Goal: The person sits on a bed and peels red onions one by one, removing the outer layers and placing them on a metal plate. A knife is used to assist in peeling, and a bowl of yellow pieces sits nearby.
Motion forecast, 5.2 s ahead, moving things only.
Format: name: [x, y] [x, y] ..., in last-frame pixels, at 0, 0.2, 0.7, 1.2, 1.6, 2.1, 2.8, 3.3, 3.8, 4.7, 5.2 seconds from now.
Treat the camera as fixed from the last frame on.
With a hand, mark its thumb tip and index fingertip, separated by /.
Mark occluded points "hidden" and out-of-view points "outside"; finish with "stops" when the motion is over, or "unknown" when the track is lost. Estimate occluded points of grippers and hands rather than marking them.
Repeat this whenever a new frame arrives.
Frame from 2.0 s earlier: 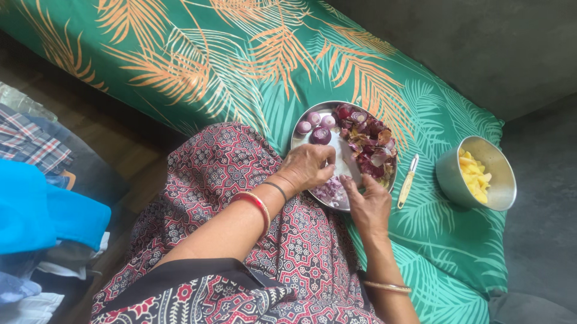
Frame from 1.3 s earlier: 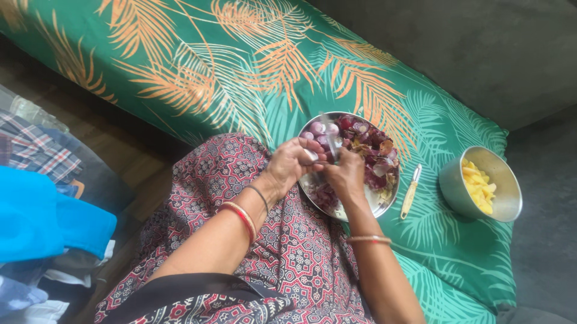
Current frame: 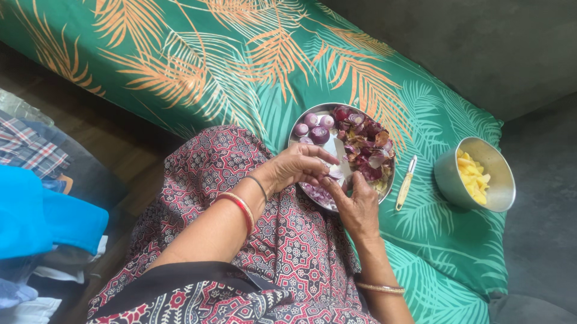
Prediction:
kitchen knife: [343, 162] [341, 162] [327, 164] [333, 161] [336, 160] [335, 160] [335, 159] [331, 160] [334, 159] [330, 160] [337, 157]
right hand: [326, 181]/[346, 192] [325, 182]/[342, 189] [332, 181]/[323, 190] [335, 177]/[331, 196] [335, 175]/[335, 193] [332, 177]/[331, 190] [330, 177]/[329, 189] [333, 176]/[327, 193] [328, 176]/[331, 190] [330, 175]/[326, 188] [329, 175]/[337, 192]

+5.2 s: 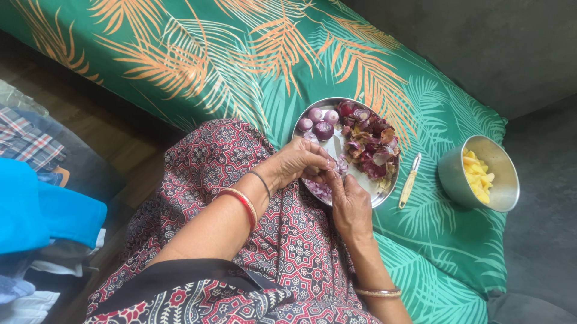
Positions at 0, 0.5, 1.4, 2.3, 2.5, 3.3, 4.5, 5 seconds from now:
right hand: [332, 173]/[338, 190] [339, 172]/[330, 182] [329, 174]/[324, 183] [333, 174]/[324, 183] [330, 175]/[329, 186] [331, 175]/[329, 186] [332, 175]/[325, 180] [330, 176]/[334, 192]

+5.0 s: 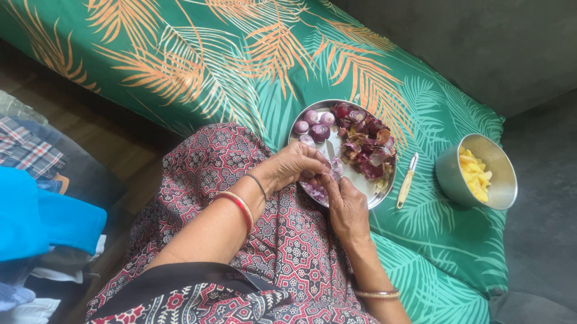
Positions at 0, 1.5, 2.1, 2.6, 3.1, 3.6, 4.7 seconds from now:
peeled red onion piece: [329, 169] [327, 170] [330, 168] [333, 168] [317, 155] [325, 164] [326, 168]
left hand: [325, 167]/[326, 168] [324, 170]/[325, 170] [324, 169]/[327, 167] [325, 168]/[329, 167] [326, 159]/[326, 153] [326, 156]/[326, 154] [324, 165]/[328, 160]
right hand: [328, 177]/[332, 192] [334, 175]/[328, 182] [332, 174]/[329, 186] [336, 174]/[336, 187] [338, 173]/[348, 188] [332, 175]/[342, 189] [329, 174]/[323, 183]

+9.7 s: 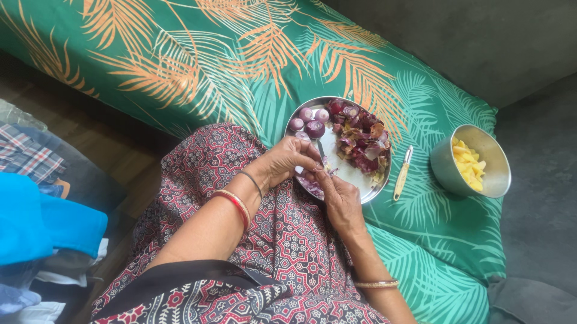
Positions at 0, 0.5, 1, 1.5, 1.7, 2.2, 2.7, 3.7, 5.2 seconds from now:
left hand: [318, 166]/[318, 159] [318, 167]/[319, 162] [317, 167]/[324, 164] [316, 170]/[322, 165] [317, 174]/[323, 170] [316, 170]/[322, 166] stops
right hand: [322, 174]/[316, 183] [321, 173]/[318, 184] [324, 173]/[324, 184] [324, 177]/[324, 189] [323, 177]/[326, 192] [321, 176]/[325, 190] [323, 175]/[314, 181] [321, 174]/[322, 186] [322, 173]/[323, 189]

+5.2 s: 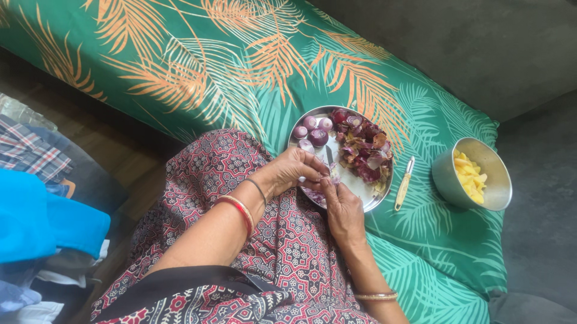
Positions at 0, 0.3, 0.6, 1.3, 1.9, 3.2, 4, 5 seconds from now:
kitchen knife: [332, 164] [330, 165] [324, 165] [326, 165] [331, 165] [336, 166] [350, 161] [345, 160]
peeled red onion piece: [326, 176] [324, 178] [322, 177] [323, 178] [327, 178] [314, 156] [315, 157] [307, 159]
left hand: [320, 177]/[326, 172] [321, 177]/[325, 175] [320, 177]/[323, 175] [320, 178]/[323, 175] [322, 179]/[326, 175] [318, 155]/[321, 152] [325, 165]/[323, 150] [311, 151]/[315, 136]
right hand: [327, 180]/[327, 195] [328, 181]/[325, 193] [327, 182]/[321, 192] [327, 181]/[321, 196] [325, 182]/[326, 193] [337, 178]/[341, 187] [343, 176]/[349, 182] [327, 177]/[330, 169]

